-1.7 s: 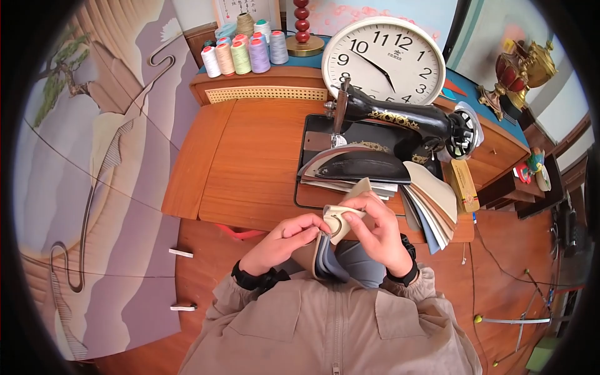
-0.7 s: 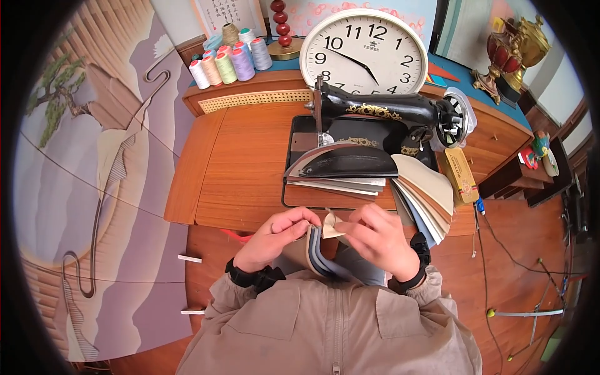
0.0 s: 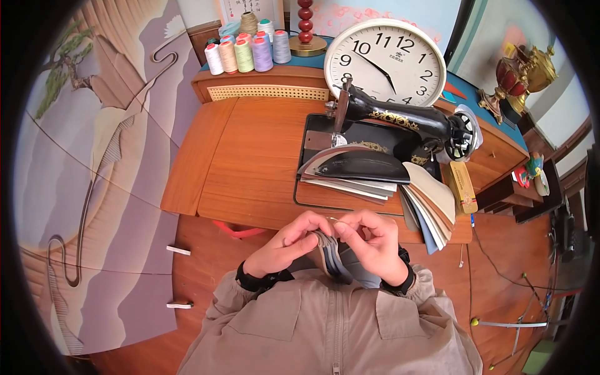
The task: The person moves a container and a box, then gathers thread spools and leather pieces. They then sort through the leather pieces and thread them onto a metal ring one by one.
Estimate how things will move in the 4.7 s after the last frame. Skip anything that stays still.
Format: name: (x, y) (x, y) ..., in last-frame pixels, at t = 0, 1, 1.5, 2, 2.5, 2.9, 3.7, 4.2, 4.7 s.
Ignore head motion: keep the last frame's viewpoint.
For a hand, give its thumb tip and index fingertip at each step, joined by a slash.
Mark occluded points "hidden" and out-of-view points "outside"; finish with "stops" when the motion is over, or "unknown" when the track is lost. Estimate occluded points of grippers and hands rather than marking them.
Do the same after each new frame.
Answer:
metal ring with bunch of leather pieces: (330, 253) (307, 249) (328, 253) (338, 255) (334, 256) (327, 257) (328, 254) (299, 251) (306, 251)
glossy black leather piece: (362, 166) (352, 179) (353, 236) (363, 237) (364, 243) (355, 237) hidden hidden hidden
taupe leather piece: (315, 163) (315, 163) (315, 163) (315, 163) (315, 163) (315, 163) (315, 163) (348, 167) (327, 189)
left hand: (315, 236)/(328, 228) (299, 224)/(308, 228) (325, 227)/(331, 234) (338, 228)/(342, 235) (339, 230)/(342, 237) (328, 227)/(333, 233) (312, 239)/(322, 226) (288, 235)/(299, 223) (296, 231)/(309, 221)
right hand: (338, 228)/(336, 226) (335, 195)/(332, 187) (359, 229)/(349, 214) (384, 236)/(368, 222) (383, 241)/(367, 226) (374, 241)/(359, 230) (335, 228)/(337, 227) (325, 178)/(325, 168) (333, 193)/(330, 189)

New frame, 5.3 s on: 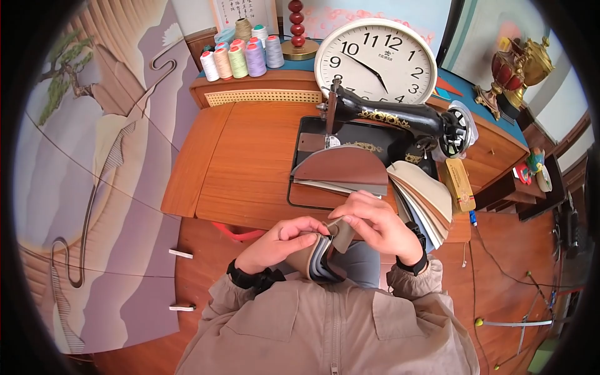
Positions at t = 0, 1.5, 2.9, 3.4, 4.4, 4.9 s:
metal ring with bunch of leather pieces: (317, 258) (298, 248) (324, 255) (329, 251) (288, 247) (307, 251)
taupe leather piece: (342, 233) (325, 241) (339, 252) hidden hidden hidden
reddish-brown leather piece: (341, 166) (344, 165) (336, 225) (334, 227) (315, 241) (327, 254)
warm gray leather piece: hidden hidden (349, 173) (349, 173) (327, 173) (317, 220)
left hand: (315, 238)/(327, 233) (283, 239)/(295, 228) (313, 230)/(323, 221) (314, 229)/(318, 212) (276, 232)/(286, 216) (298, 232)/(298, 220)
right hand: (347, 219)/(337, 215) (312, 179)/(309, 169) (361, 231)/(348, 220) (344, 241)/(345, 233) (321, 179)/(320, 174) (325, 216)/(313, 208)

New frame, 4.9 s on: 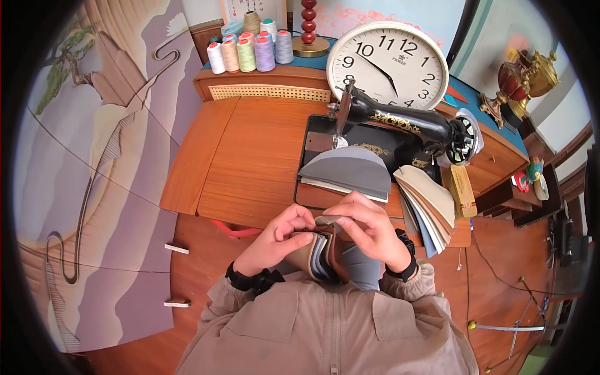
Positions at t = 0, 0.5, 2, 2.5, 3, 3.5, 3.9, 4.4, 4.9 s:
metal ring with bunch of leather pieces: (319, 255) (339, 258) (321, 261) (308, 257) (300, 256) (314, 256) (331, 255) (319, 262) (289, 257)
reddish-brown leather piece: (337, 257) (356, 258) hidden hidden hidden hidden hidden hidden hidden
warm gray leather piece: (335, 226) (367, 236) (333, 244) hidden hidden hidden hidden hidden hidden
left hand: (310, 236)/(310, 223) (331, 240)/(331, 225) (306, 246)/(302, 232) (297, 244)/(311, 223) (286, 242)/(290, 211) (299, 234)/(315, 216) (317, 262)/(331, 222) (325, 250)/(327, 236) (286, 238)/(284, 232)
right hand: (340, 220)/(328, 212) (367, 232)/(360, 223) (335, 251)/(336, 249) (321, 245)/(321, 242) (307, 225)/(300, 226) (319, 230)/(315, 232) (334, 226)/(334, 226) (328, 219)/(322, 222) (323, 179)/(322, 172)

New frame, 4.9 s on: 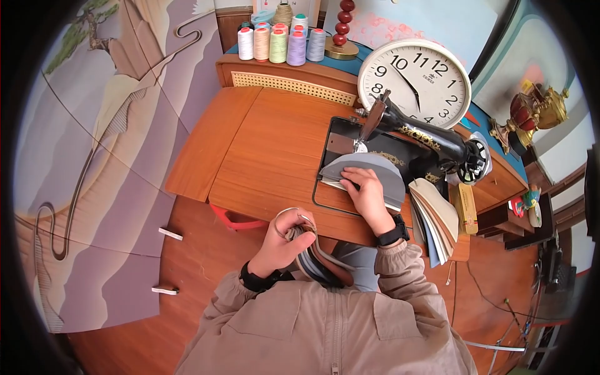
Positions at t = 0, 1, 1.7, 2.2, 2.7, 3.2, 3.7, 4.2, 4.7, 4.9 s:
metal ring with bunch of leather pieces: (314, 256) (338, 260) (366, 266) (368, 264) (352, 261) (339, 261) (347, 263) (358, 263) (339, 257) (327, 256)
dark gray leather piece: (369, 177) (366, 194) (383, 246) (387, 251) (371, 234) (361, 238) (373, 249) (378, 250) (359, 257) (352, 251)
blue-gray leather piece: (364, 158) (364, 158) (364, 158) (364, 158) (364, 158) (364, 158) (364, 158) (364, 158) (364, 158) (371, 172)
left hand: (313, 236)/(311, 230) (345, 237)/(342, 228) (377, 256)/(379, 242) (373, 257)/(365, 243) (358, 251)/(345, 231) (345, 249)/(330, 226) (357, 252)/(346, 228) (364, 254)/(351, 230) (336, 247)/(327, 229) (323, 247)/(316, 229)
right hand: (344, 182)/(344, 175) (366, 200)/(364, 194) (382, 231)/(380, 229) (386, 229)/(383, 227) (373, 215)/(365, 209) (361, 218)/(352, 212) (378, 237)/(370, 227) (385, 241)/(385, 231) (365, 209)/(362, 207) (343, 182)/(343, 174)

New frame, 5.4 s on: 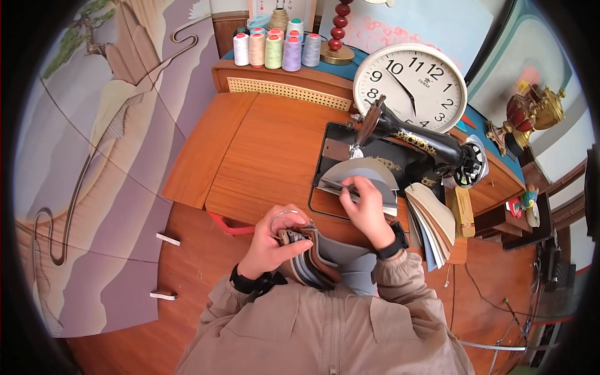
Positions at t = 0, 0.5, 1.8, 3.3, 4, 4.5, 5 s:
metal ring with bunch of leather pieces: (312, 259) (338, 267) (353, 269) (314, 258) (326, 258) (353, 269) (365, 272)
blue-gray leather piece: (358, 186) (355, 241) (365, 252) (336, 251) hidden hidden hidden
khaki leather piece: (362, 166) (362, 166) (362, 166) (361, 174) (346, 216) (363, 237) (379, 245)
left hand: (309, 246)/(301, 223) (342, 254)/(342, 226) (357, 255)/(342, 243) (312, 248)/(299, 233) (328, 244)/(315, 229) (356, 262)/(345, 245) (371, 265)/(361, 244)
right hand: (346, 189)/(348, 184) (363, 230)/(358, 220) (377, 247)/(371, 237) (334, 193)/(334, 187) (349, 231)/(345, 225) (375, 234)/(368, 228) (391, 245)/(387, 239)

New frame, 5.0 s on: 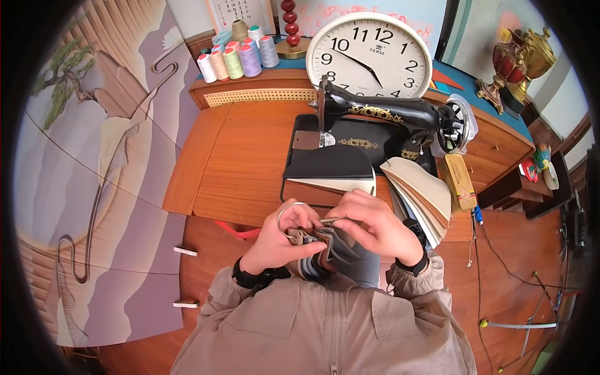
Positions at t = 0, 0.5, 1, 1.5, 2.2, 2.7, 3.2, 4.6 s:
metal ring with bunch of leather pieces: (314, 256) (308, 253) (285, 247) (263, 247) (272, 245) (287, 248) (302, 246) (294, 250)
khaki leather piece: (335, 228) (322, 238) (296, 228) (285, 239) (295, 235) (314, 240) (329, 237) hidden
matte black leather piece: (331, 163) (331, 163) (331, 163) (332, 162) (322, 163) (336, 162) (327, 210) (319, 243)
left hand: (322, 249)/(304, 227) (309, 244)/(297, 222) (284, 228)/(270, 213) (259, 230)/(247, 221) (270, 228)/(259, 219) (284, 233)/(271, 224) (304, 231)/(291, 219) (294, 237)/(286, 212)
right hand: (337, 225)/(331, 219) (327, 247)/(323, 234) (291, 253)/(289, 223) (296, 178)/(293, 170) (301, 184)/(298, 177) (307, 173)/(305, 168) (320, 211)/(315, 199) (300, 258)/(300, 225)

